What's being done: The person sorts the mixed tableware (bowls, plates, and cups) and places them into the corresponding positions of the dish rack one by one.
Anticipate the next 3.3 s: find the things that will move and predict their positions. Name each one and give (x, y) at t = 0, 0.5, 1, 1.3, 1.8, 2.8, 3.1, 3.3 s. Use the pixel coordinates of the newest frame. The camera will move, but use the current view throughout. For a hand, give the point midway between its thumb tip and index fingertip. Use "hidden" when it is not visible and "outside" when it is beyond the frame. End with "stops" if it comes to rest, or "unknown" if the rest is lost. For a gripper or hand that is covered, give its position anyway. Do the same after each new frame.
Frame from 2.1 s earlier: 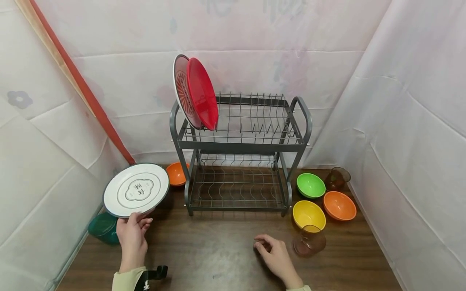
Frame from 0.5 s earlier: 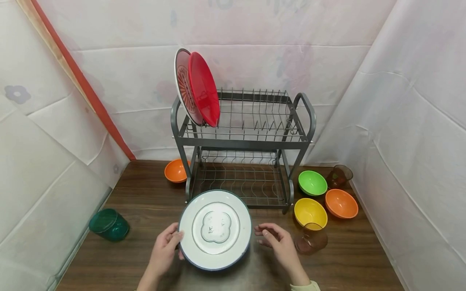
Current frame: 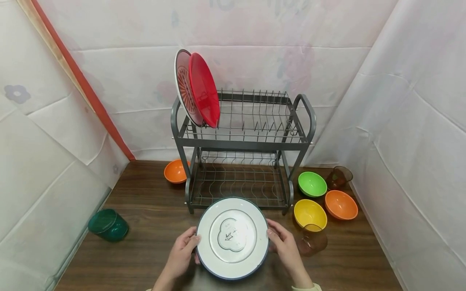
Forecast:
white plate with blue rim: (233, 238) (239, 240) (246, 240) (248, 238) (249, 234) (255, 182) (259, 165) (265, 145)
left hand: (196, 235) (205, 237) (209, 236) (213, 241) (217, 250) (196, 237) (184, 235) (182, 235)
right hand: (260, 224) (263, 227) (266, 231) (267, 227) (264, 222) (281, 168) (290, 147) (300, 127)

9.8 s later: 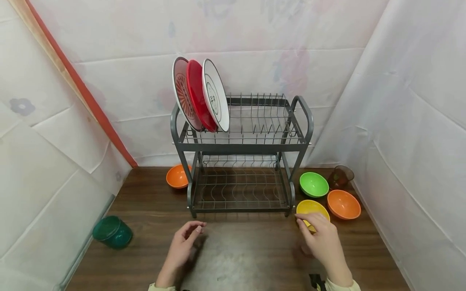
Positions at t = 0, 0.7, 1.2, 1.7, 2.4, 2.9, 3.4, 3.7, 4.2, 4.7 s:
translucent mauve cup: (306, 246) (306, 246) (309, 240) (309, 240) (275, 241) (252, 241) (243, 236) (237, 239) (233, 236) (232, 239)
left hand: (195, 226) (194, 222) (202, 224) (207, 229) (209, 231) (220, 233) (224, 232) (224, 230) (219, 228) (219, 229)
right hand: (291, 221) (303, 248) (303, 248) (304, 245) (272, 247) (249, 249) (240, 245) (235, 249) (235, 242) (228, 240)

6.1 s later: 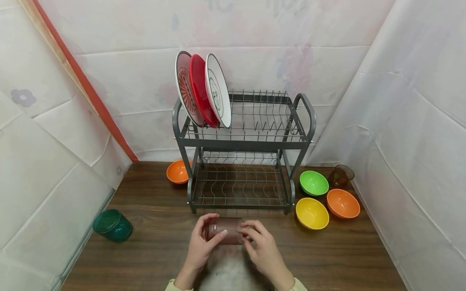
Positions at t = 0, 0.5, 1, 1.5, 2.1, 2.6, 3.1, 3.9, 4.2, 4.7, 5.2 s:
translucent mauve cup: (224, 231) (224, 231) (226, 232) (228, 231) (229, 227) (227, 215) (221, 191) (218, 157) (215, 153) hidden hidden
left hand: (215, 225) (218, 224) (226, 227) (232, 230) (231, 229) (229, 216) (222, 191) (215, 154) (211, 146) stops

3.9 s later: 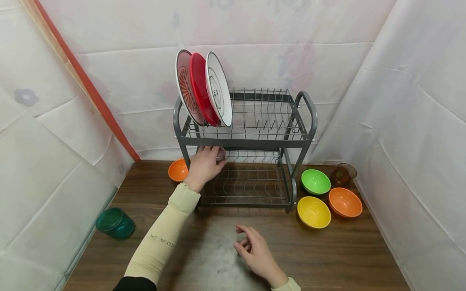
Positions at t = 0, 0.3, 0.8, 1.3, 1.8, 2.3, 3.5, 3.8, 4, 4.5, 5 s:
left hand: (216, 153) (212, 144) (212, 143) (212, 143) (211, 142) (215, 141) (222, 209) (221, 224) (219, 230) (208, 228) (190, 225)
right hand: (228, 236) (228, 238) (228, 238) (231, 238) (234, 238) (240, 236) (278, 211) (297, 202) (309, 194) (330, 177) (336, 175)

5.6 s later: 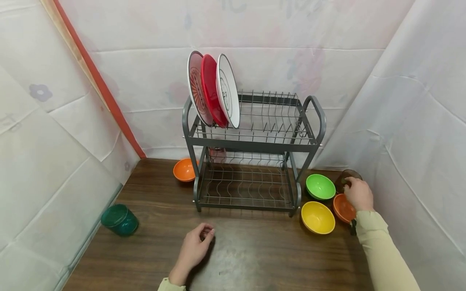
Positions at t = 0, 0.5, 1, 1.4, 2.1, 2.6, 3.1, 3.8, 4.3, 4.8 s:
translucent brown cup: (348, 180) (349, 181) (351, 179) (349, 179) (340, 190) (336, 203) (318, 219) (271, 231) (250, 233) (248, 233)
left hand: (207, 231) (223, 237) (223, 240) (219, 238) (213, 234) (210, 231) (210, 229) (224, 230) (239, 238) (238, 238)
right hand: (342, 183) (344, 183) (348, 179) (347, 179) (342, 191) (342, 202) (325, 219) (271, 230) (253, 232) (253, 232)

